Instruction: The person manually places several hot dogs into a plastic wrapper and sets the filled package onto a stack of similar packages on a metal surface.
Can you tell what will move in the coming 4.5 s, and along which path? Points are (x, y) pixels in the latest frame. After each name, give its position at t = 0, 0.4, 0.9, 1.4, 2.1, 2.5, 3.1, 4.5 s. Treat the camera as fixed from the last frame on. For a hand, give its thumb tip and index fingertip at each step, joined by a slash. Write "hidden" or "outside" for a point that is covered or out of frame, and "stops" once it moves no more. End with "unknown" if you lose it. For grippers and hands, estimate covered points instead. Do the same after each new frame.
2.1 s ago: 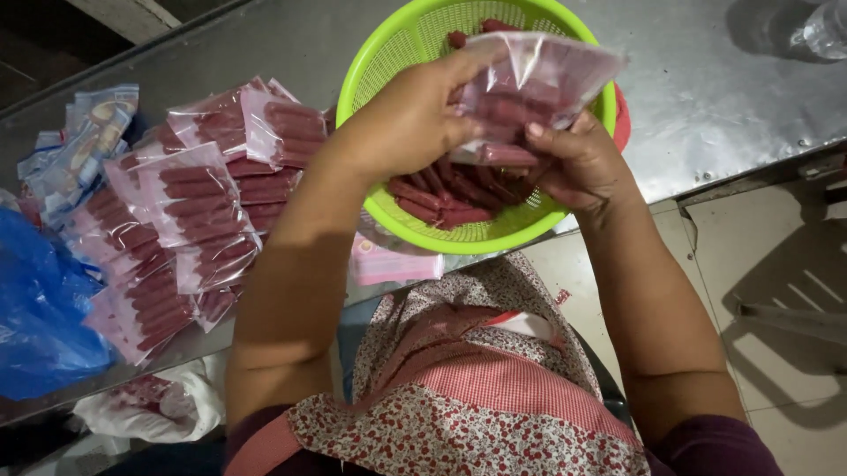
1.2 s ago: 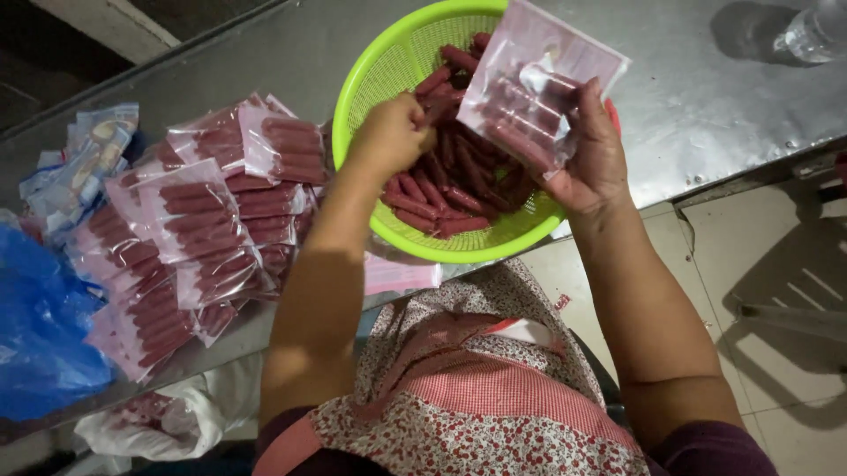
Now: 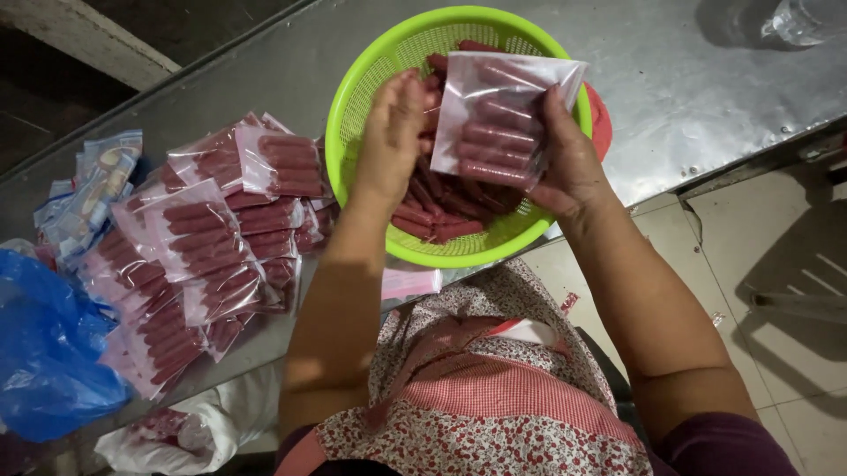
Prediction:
pink plastic hot dog package: (503, 119) (502, 130) (169, 167) (197, 191) stops
pink plastic hot dog package: (410, 279) (410, 279) (410, 279) (410, 279) (366, 243) (346, 280) (354, 300) (566, 201)
red hot dog: (510, 75) (496, 89) hidden hidden hidden hidden hidden hidden
left hand: (408, 85)/(414, 70) (464, 103)/(465, 116) (143, 140)/(149, 118) (166, 181)/(127, 174) (306, 275)/(296, 268) (291, 284)/(285, 280) (350, 301)/(329, 294) (440, 120)/(438, 90)
right hand: (554, 90)/(498, 91) (538, 84)/(493, 97) (501, 110)/(490, 100) (482, 137)/(481, 122) (383, 293)/(366, 282) (347, 293)/(355, 291) (324, 283)/(342, 289) (596, 176)/(600, 173)

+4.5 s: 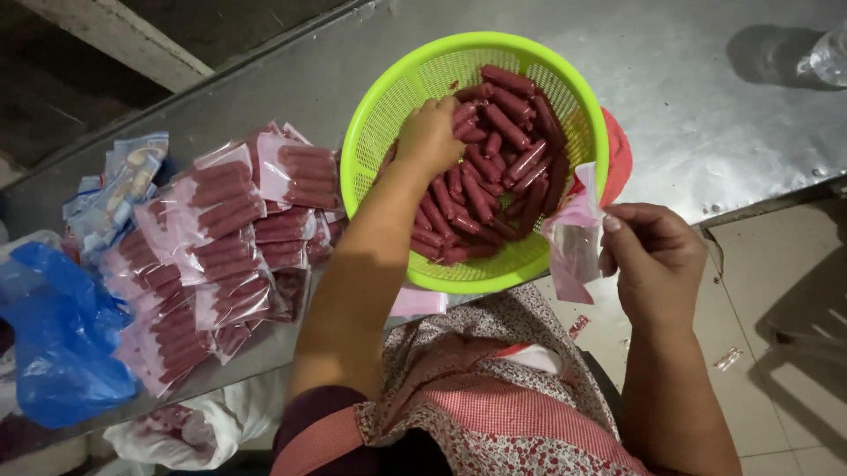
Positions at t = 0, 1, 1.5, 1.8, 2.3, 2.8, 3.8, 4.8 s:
pink plastic hot dog package: (576, 238) (485, 157) (478, 175) (476, 179) (489, 173) (510, 178) (449, 209) (418, 207)
handful of red hot dogs: (457, 122) (425, 207) (431, 185) (443, 193) (475, 178) (494, 180) (440, 244) (416, 227)
left hand: (455, 144)/(455, 114) (450, 220)/(453, 197) (443, 194)/(451, 177) (440, 195)/(442, 180) (436, 148)/(439, 131) (415, 200)/(435, 188) (431, 212)/(448, 181) (411, 241)/(400, 202)
right hand: (608, 219)/(611, 215) (466, 154)/(458, 143) (466, 160)/(456, 157) (466, 154)/(458, 159) (504, 141)/(493, 140) (528, 150)/(516, 154) (456, 200)/(456, 157) (422, 246)/(428, 189)

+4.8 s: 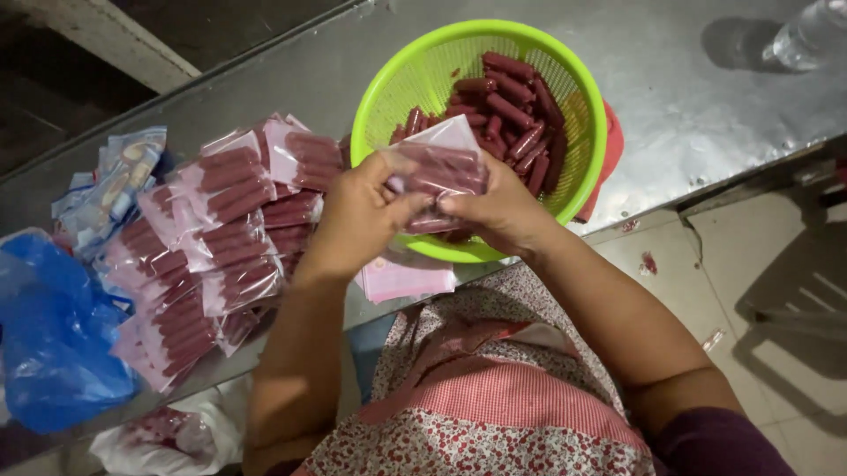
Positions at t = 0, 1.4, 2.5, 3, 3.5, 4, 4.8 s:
pink plastic hot dog package: (434, 176) (423, 210) (391, 239) (280, 300) (303, 227) (332, 245) (334, 251)
handful of red hot dogs: (434, 192) (420, 231) (399, 259) (285, 314) (300, 242) (336, 261) (332, 258)
left hand: (430, 206)/(418, 169) (384, 181)/(386, 175) (379, 247)/(363, 232) (244, 308)/(246, 303) (290, 224)/(295, 218) (321, 228)/(302, 214) (324, 259)/(297, 256)
right hand: (443, 208)/(444, 156) (437, 195)/(431, 193) (414, 211)/(403, 222) (444, 328)/(435, 307) (489, 313)/(489, 298) (444, 312)/(413, 287) (419, 293)/(401, 288)

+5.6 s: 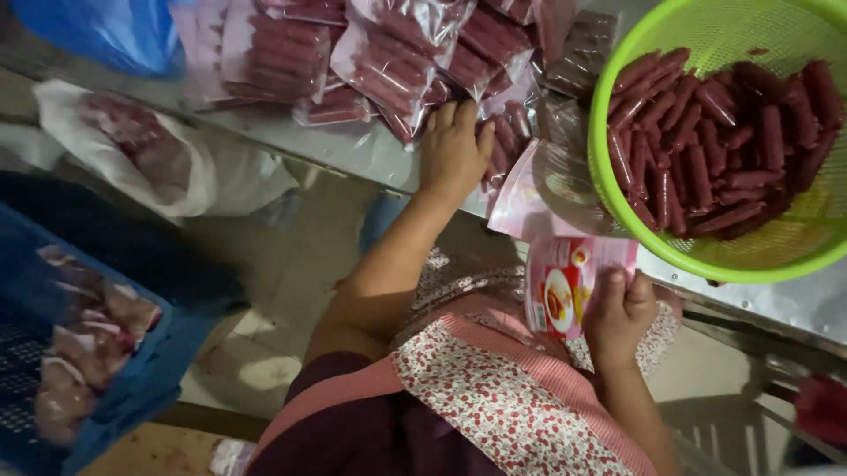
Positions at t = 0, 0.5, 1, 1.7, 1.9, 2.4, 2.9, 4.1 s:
pink plastic hot dog package: (500, 139) (497, 139) (518, 136) (586, 29) (616, 38) stops
pink printed plastic wrapper: (578, 284) (569, 318) (585, 305) (612, 336) (807, 354) outside (821, 216) (754, 194)
handful of red hot dogs: (504, 145) (496, 153) (510, 154) (578, 48) (590, 51) (626, 58) stops
handful of red hot dogs: hidden hidden hidden hidden hidden hidden (745, 119) (707, 101)
left hand: (493, 127)/(476, 110) (490, 118)/(471, 112) (501, 126)/(498, 126) (579, 14)/outside (686, 57)/(696, 47) outside (832, 191)/outside (686, 112)/(716, 68)
right hand: (618, 271)/(615, 302) (587, 327)/(583, 324) (590, 316)/(587, 314) (603, 344)/(603, 328) (798, 362)/(795, 343) outside outside (809, 194)/(816, 168)

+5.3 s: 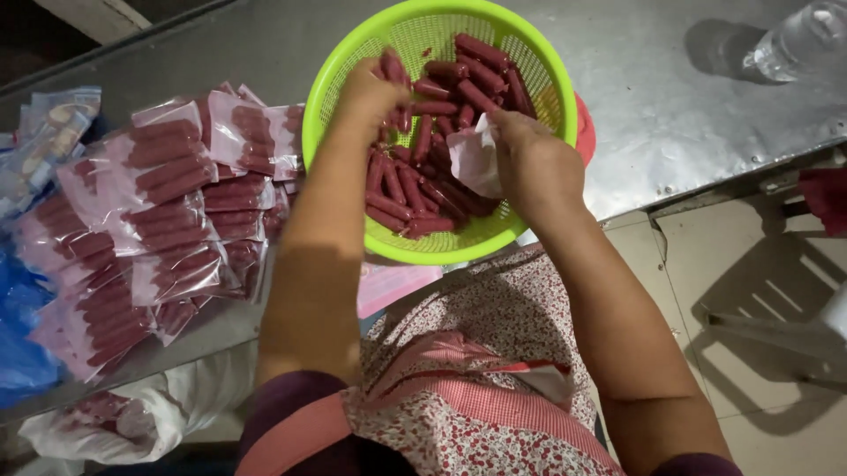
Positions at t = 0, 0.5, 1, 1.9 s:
handful of red hot dogs: (394, 93) (421, 181) (418, 184) (435, 177)
left hand: (408, 96)/(405, 77) (442, 159)/(429, 187) (440, 193)/(439, 162) (432, 194)/(430, 143)
right hand: (498, 134)/(492, 109) (471, 114)/(464, 101) (457, 122)/(450, 111) (453, 124)/(446, 119)

